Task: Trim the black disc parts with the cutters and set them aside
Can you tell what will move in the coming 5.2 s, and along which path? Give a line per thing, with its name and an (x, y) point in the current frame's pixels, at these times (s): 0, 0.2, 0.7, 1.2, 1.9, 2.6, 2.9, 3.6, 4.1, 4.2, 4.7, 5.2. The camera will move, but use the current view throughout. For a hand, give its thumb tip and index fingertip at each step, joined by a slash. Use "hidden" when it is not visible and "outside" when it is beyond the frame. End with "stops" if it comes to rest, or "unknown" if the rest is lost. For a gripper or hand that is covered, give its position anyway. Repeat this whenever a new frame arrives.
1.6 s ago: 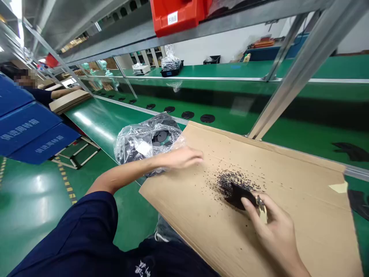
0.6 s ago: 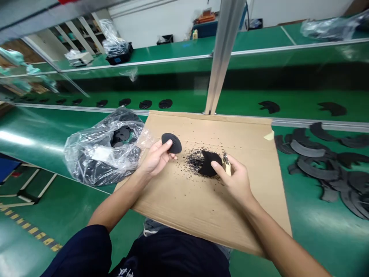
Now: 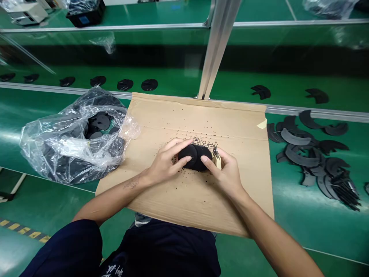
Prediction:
yellow-handled cutters: (217, 158) (217, 158) (216, 159) (213, 168) (210, 169) (208, 172) (212, 168) (207, 174) (209, 169) (210, 165) (202, 163) (204, 160)
black notched plastic part: (202, 158) (202, 157) (200, 158) (196, 162) (193, 164) (192, 166) (191, 164) (184, 178) (188, 164) stops
black round disc: (187, 155) (187, 155) (185, 157) (183, 160) (182, 162) (180, 164) (181, 162) (177, 181) (180, 163) stops
left hand: (190, 156)/(195, 138) (191, 157)/(195, 138) (189, 157)/(195, 141) (193, 163)/(195, 154) (192, 165)/(196, 156) (193, 169)/(193, 161) (189, 171)/(198, 153) (190, 173)/(190, 173) (192, 169)/(196, 160) (190, 165)/(195, 157) (191, 167)/(195, 159) (192, 168)/(197, 158)
right hand: (201, 153)/(206, 158) (199, 154)/(204, 159) (199, 156)/(201, 156) (197, 163)/(198, 162) (196, 164)/(195, 164) (195, 166)/(193, 166) (195, 163)/(197, 163) (191, 174)/(192, 172) (197, 167)/(196, 162) (200, 163)/(197, 158) (203, 157)/(199, 157) (209, 154)/(203, 154)

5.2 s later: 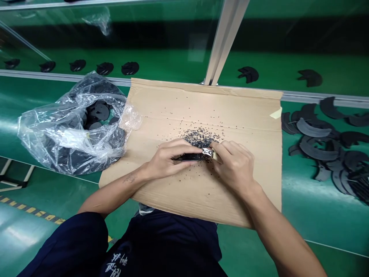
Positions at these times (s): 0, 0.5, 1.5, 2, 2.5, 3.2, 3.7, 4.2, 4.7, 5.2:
yellow-handled cutters: (211, 154) (217, 156) (210, 155) (210, 156) (208, 158) (215, 148) (208, 153) (208, 155) (225, 155) (225, 153)
black notched plastic part: (194, 157) (191, 145) (194, 157) (194, 157) (193, 160) (178, 134) (171, 74) (161, 68) stops
black round disc: (187, 156) (182, 144) (187, 154) (187, 154) (186, 157) (168, 133) (169, 72) (158, 67) stops
black notched plastic part: (248, 75) (248, 75) (248, 75) (248, 75) (248, 75) (248, 75) (248, 75) (280, 61) hidden (206, 153)
left hand: (198, 162)/(204, 151) (188, 149)/(184, 142) (189, 153)/(191, 153) (188, 154)/(189, 153) (189, 157)/(190, 157) (174, 130)/(175, 125) (171, 76)/(176, 75) (233, 70)/(227, 71) (178, 107)/(172, 108) (121, 109)/(121, 116)
right hand: (217, 148)/(209, 147) (199, 160)/(207, 139) (207, 152)/(205, 146) (206, 154)/(204, 146) (206, 156)/(203, 148) (212, 147)/(212, 137) (211, 153)/(209, 143) (211, 154)/(209, 144) (214, 150)/(217, 131) (209, 149)/(210, 142)

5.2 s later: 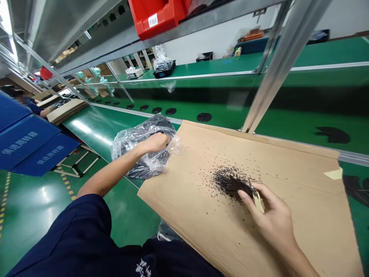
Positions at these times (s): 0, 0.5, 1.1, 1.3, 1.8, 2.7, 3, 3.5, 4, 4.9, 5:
yellow-handled cutters: (257, 199) (256, 198) (256, 197) (260, 193) (262, 192) (255, 194) (254, 195) (251, 197) (253, 205) (247, 206) (248, 205)
black notched plastic part: (238, 187) (238, 187) (238, 188) (240, 188) (244, 188) (237, 186) (236, 186) (235, 187) (232, 190) (228, 193) (228, 192)
black round disc: hidden hidden (160, 138) (176, 152) (214, 171) (224, 183) (223, 183) (222, 184) (221, 186) (217, 190) (218, 189)
left hand: (170, 141)/(168, 145) (168, 132)/(163, 126) (163, 141)/(163, 133) (183, 152)/(174, 147) (217, 156)/(214, 167) (226, 178)/(212, 181) (226, 179)/(219, 174) (224, 181)/(226, 179) (228, 192)/(235, 182) (228, 196)/(231, 188) (229, 197)/(232, 188)
right hand: (239, 189)/(241, 184) (239, 188)/(242, 184) (240, 188)/(243, 185) (240, 185)/(250, 196) (244, 185)/(244, 184) (236, 188)/(235, 185) (236, 187)/(233, 182) (233, 189)/(236, 193) (237, 196)/(237, 195) (232, 197)/(232, 197) (232, 198)/(232, 197)

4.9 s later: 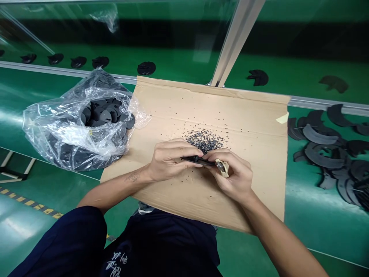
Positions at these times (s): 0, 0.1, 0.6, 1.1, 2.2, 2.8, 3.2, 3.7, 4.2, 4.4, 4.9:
yellow-handled cutters: (222, 167) (223, 166) (222, 164) (229, 160) (216, 154) (212, 167) (218, 155) (216, 158) (223, 156) (217, 155) (209, 160)
black notched plastic part: (203, 162) (204, 161) (199, 164) (202, 153) (201, 154) (199, 154) (203, 159) (204, 159) (205, 150) (196, 116) (183, 72)
black round disc: (191, 158) (192, 157) (189, 167) (194, 150) (193, 153) (194, 152) (196, 155) (196, 156) (194, 147) (185, 118) (179, 71)
left hand: (203, 163)/(206, 154) (204, 163)/(207, 153) (200, 160)/(201, 157) (201, 155)/(206, 146) (200, 158)/(208, 149) (192, 150)/(203, 149) (188, 151)/(205, 150) (191, 153)/(205, 151) (198, 151)/(200, 142) (181, 102)/(191, 113) (194, 70)/(193, 68)
right hand: (207, 161)/(207, 162) (207, 161)/(207, 162) (205, 164)/(205, 156) (212, 155)/(213, 152) (219, 150)/(211, 147) (208, 160)/(205, 163) (222, 150)/(215, 148) (222, 152)/(213, 149) (223, 151)/(213, 149) (221, 151)/(212, 148) (218, 158)/(213, 157)

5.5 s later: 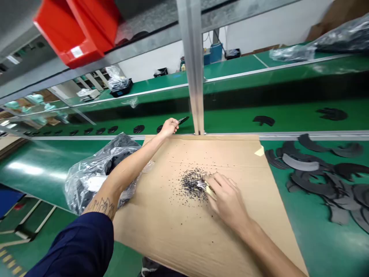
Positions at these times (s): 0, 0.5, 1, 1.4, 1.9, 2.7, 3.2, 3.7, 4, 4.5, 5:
yellow-handled cutters: (206, 188) (208, 190) (208, 185) (211, 184) (205, 188) (204, 191) (201, 194) (203, 200) (200, 203) (200, 202) (201, 195)
black notched plastic part: (182, 121) (196, 187) (195, 185) (197, 187) (194, 189) (191, 190) (192, 190) (186, 195) (184, 198) (182, 199) (177, 193)
black round disc: hidden hidden (117, 162) (163, 185) (175, 188) (174, 187) (171, 189) (168, 191) (169, 193) (168, 195) (165, 192)
left hand: (182, 120)/(183, 124) (155, 167)/(154, 171) (122, 158)/(125, 158) (169, 180)/(170, 177) (186, 189)/(186, 170) (186, 188)/(190, 172) (187, 194)/(196, 180) (183, 198)/(187, 186) (182, 199)/(187, 189) (183, 201)/(186, 192) (184, 200)/(184, 188)
right hand: (208, 187)/(202, 181) (192, 187)/(198, 186) (192, 182)/(204, 188) (195, 182)/(199, 183) (190, 188)/(192, 185) (189, 188)/(193, 188) (190, 195)/(190, 188) (188, 197)/(189, 196) (189, 199)/(188, 199) (188, 200)/(187, 200) (192, 194)/(188, 188)

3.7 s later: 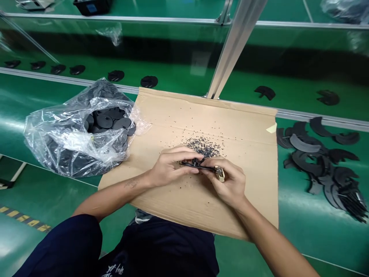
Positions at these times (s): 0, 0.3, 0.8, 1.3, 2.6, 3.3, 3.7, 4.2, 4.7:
yellow-handled cutters: (220, 173) (216, 175) (216, 174) (218, 168) (204, 180) (210, 167) (209, 170) (208, 163) (207, 166)
black notched plastic part: (204, 167) (202, 171) (200, 171) (194, 164) (195, 167) (198, 170) (199, 175) (171, 80) (167, 82)
black round disc: (191, 163) (192, 167) (190, 168) (184, 164) (190, 166) (191, 168) (192, 172) (168, 79) (166, 81)
left hand: (199, 169)/(205, 157) (199, 170)/(206, 161) (199, 173)/(205, 165) (197, 170)/(199, 158) (189, 159)/(199, 158) (189, 165)/(204, 162) (189, 168)/(204, 164) (177, 83)/(179, 79) (239, 113)/(231, 115)
right hand: (202, 168)/(203, 167) (201, 170)/(201, 170) (201, 171)/(201, 171) (205, 165)/(202, 158) (201, 172)/(197, 170) (210, 161)/(206, 157) (212, 162)/(204, 161) (212, 161)/(210, 161) (215, 165)/(210, 165)

